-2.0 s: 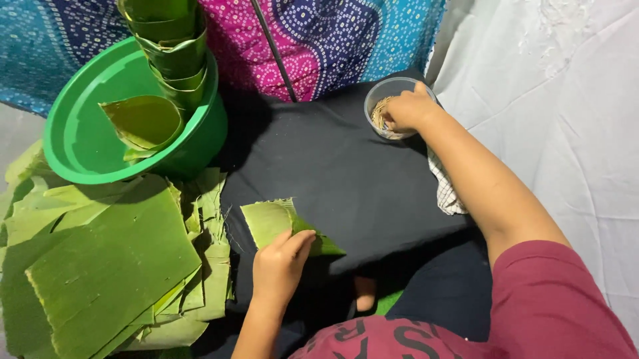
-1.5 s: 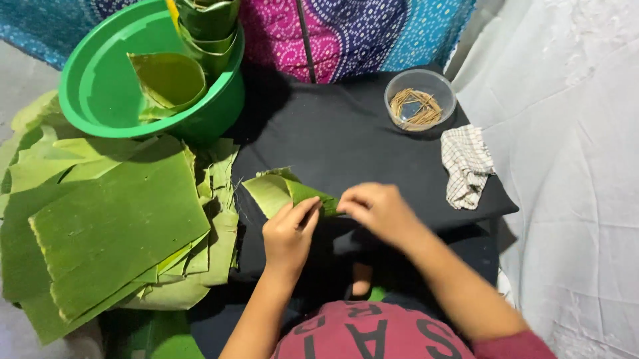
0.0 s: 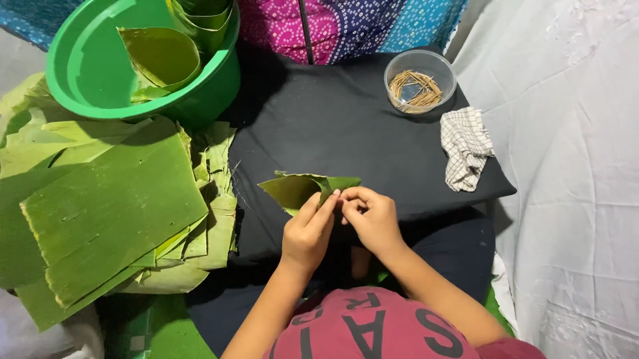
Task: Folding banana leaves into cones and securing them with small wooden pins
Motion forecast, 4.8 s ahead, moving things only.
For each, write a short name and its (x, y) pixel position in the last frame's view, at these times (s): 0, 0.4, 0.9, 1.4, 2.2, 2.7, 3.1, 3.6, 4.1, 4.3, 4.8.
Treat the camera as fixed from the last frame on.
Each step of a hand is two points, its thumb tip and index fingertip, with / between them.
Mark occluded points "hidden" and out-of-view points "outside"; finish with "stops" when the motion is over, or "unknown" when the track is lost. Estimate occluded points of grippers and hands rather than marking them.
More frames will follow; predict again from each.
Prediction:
wide banana leaf cone: (308, 190) (323, 189) (330, 190) (306, 189) (289, 179) (183, 45) (174, 36) stops
large banana leaf sheet with splits: (114, 209) (114, 209) (114, 209) (114, 209) (114, 209) (114, 209) (114, 209) (114, 209) (114, 209) (83, 172) (56, 169)
left hand: (329, 204)/(340, 192) (336, 203)/(322, 182) (334, 199)/(324, 188) (321, 207)/(312, 168) (279, 197)/(266, 159) (204, 82)/(110, 28) (208, 111)/(144, 56) (131, 263)/(119, 250) (121, 255)/(117, 237) (87, 235)/(95, 230) outside
right hand: (342, 203)/(337, 201) (345, 198)/(340, 199) (341, 197)/(338, 201) (330, 212)/(343, 171) (311, 188)/(307, 146) (212, 59)/(179, 22) (202, 112)/(192, 85) (161, 230)/(138, 194) (173, 244)/(123, 230) (164, 237)/(127, 226) (109, 68)/(94, 71)

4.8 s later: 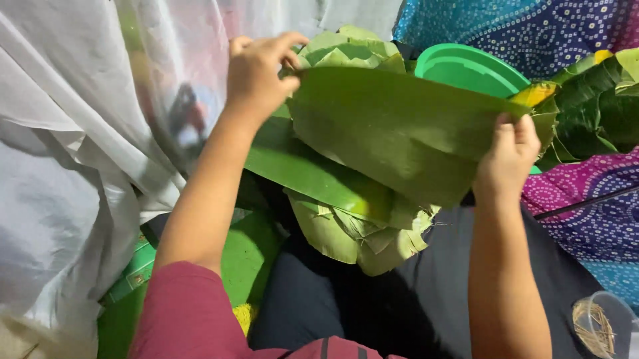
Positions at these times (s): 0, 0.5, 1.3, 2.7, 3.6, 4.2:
banana leaf strip with yellow edge: hidden hidden hidden hidden (488, 299) (501, 346)
large banana leaf sheet with splits: (399, 130) (354, 138) (339, 172) hidden hidden hidden
large banana leaf sheet with brownish corner: (305, 172) (305, 172) (345, 127) (381, 141) stops
left hand: (288, 74)/(307, 43) (310, 103)/(300, 81) (264, 93)/(264, 80) (322, 211)/(335, 185) (439, 266)/(450, 227) (451, 316)/(457, 303)
right hand: (501, 128)/(494, 121) (397, 174)/(412, 139) (407, 134)/(408, 124) (366, 208)/(373, 213) (545, 326)/(561, 321) outside

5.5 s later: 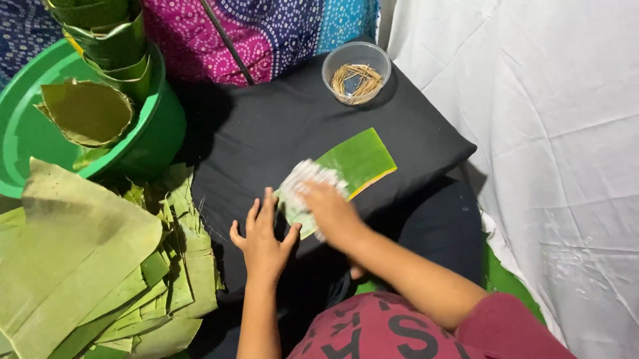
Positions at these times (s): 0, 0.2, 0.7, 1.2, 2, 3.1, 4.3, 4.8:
banana leaf strip with yellow edge: (344, 172) (322, 184) (313, 197) (300, 176) (310, 175) (308, 176) (325, 199) (330, 217)
white checked cloth: (310, 189) (376, 144) (380, 142) (372, 143) (299, 155) (362, 132) (391, 156) (391, 156)
left hand: (297, 224)/(266, 187) (295, 239)/(305, 214) (269, 241)/(278, 232) (236, 185)/(207, 166) (260, 194)/(256, 184) (257, 194)/(254, 186) (329, 248)/(330, 220) (308, 246)/(294, 228)
right hand: (309, 205)/(296, 194) (375, 165)/(362, 143) (361, 202)/(348, 189) (366, 155)/(362, 125) (311, 172)/(290, 159) (374, 146)/(355, 132) (365, 187)/(357, 190) (346, 254)/(342, 228)

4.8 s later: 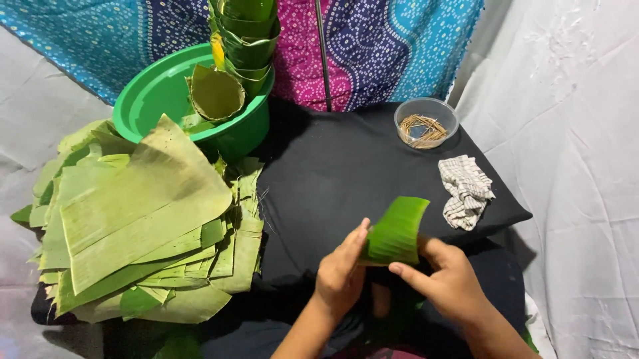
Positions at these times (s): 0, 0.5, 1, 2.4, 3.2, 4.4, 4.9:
banana leaf strip with yellow edge: (393, 234) (393, 238) (404, 257) (392, 305) (374, 258) (371, 239) (372, 227)
left hand: (368, 253)/(365, 230) (371, 260)/(369, 231) (374, 271)/(371, 230) (371, 326)/(378, 275) (370, 286)/(357, 244) (365, 280)/(359, 239) (367, 265)/(359, 232)
right hand: (398, 274)/(399, 250) (393, 276)/(390, 264) (429, 269)/(415, 231) (404, 292)/(404, 283) (397, 269)/(379, 244) (380, 272)/(377, 261) (383, 261)/(380, 232)

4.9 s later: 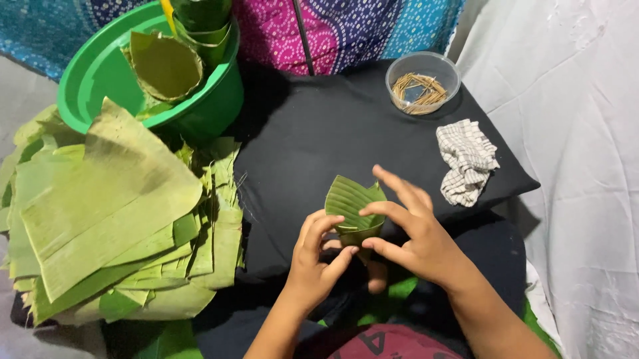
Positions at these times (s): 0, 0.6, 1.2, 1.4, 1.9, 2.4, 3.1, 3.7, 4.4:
banana leaf strip with yellow edge: (355, 211) (375, 158) (369, 138) (364, 132) (354, 125) (349, 123) (327, 162) (328, 170) (333, 174)
small wooden pin: hidden hidden hidden hidden hidden hidden (343, 167) (341, 182) (345, 181)
left hand: (352, 252)/(341, 218) (391, 189)/(395, 162) (369, 149)/(370, 139) (366, 146)/(368, 134) (361, 138)/(357, 118) (358, 138)/(357, 117) (334, 174)/(324, 153) (335, 182)/(326, 161) (342, 179)/(332, 172)
right hand: (368, 248)/(364, 217) (407, 170)/(408, 106) (410, 79)/(413, 83) (410, 74)/(410, 72) (378, 128)/(382, 127) (375, 124)/(376, 122) (351, 171)/(346, 168) (346, 181)/(347, 177) (349, 181)/(349, 187)

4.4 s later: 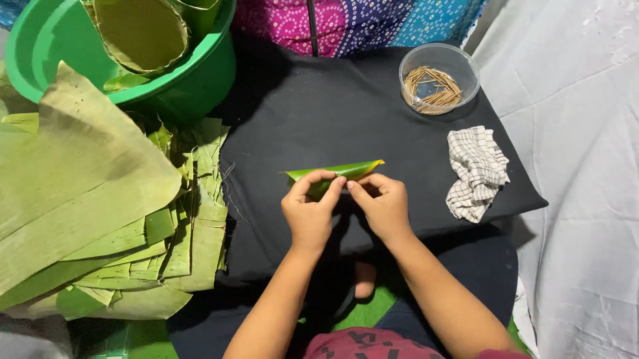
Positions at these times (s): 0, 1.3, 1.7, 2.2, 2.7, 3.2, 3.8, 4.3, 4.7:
banana leaf strip with yellow edge: (334, 175) (349, 171) (326, 179) (317, 180) (309, 175) (309, 185) (129, 10) (162, 20) (162, 20)
left hand: (344, 181)/(334, 173) (350, 176)/(338, 169) (349, 182)/(354, 177) (338, 185)/(342, 179) (324, 180)/(318, 173) (324, 209)/(317, 157) (150, 37)/(170, 8) (154, 101)/(151, 75) (80, 272)/(81, 255)
right hand: (351, 183)/(350, 189) (359, 181)/(360, 184) (357, 191)/(350, 192) (350, 180)/(348, 181) (387, 198)/(384, 203) (338, 211)/(337, 184) (210, 77)/outside (195, 171)/(175, 126) (144, 262)/(126, 240)

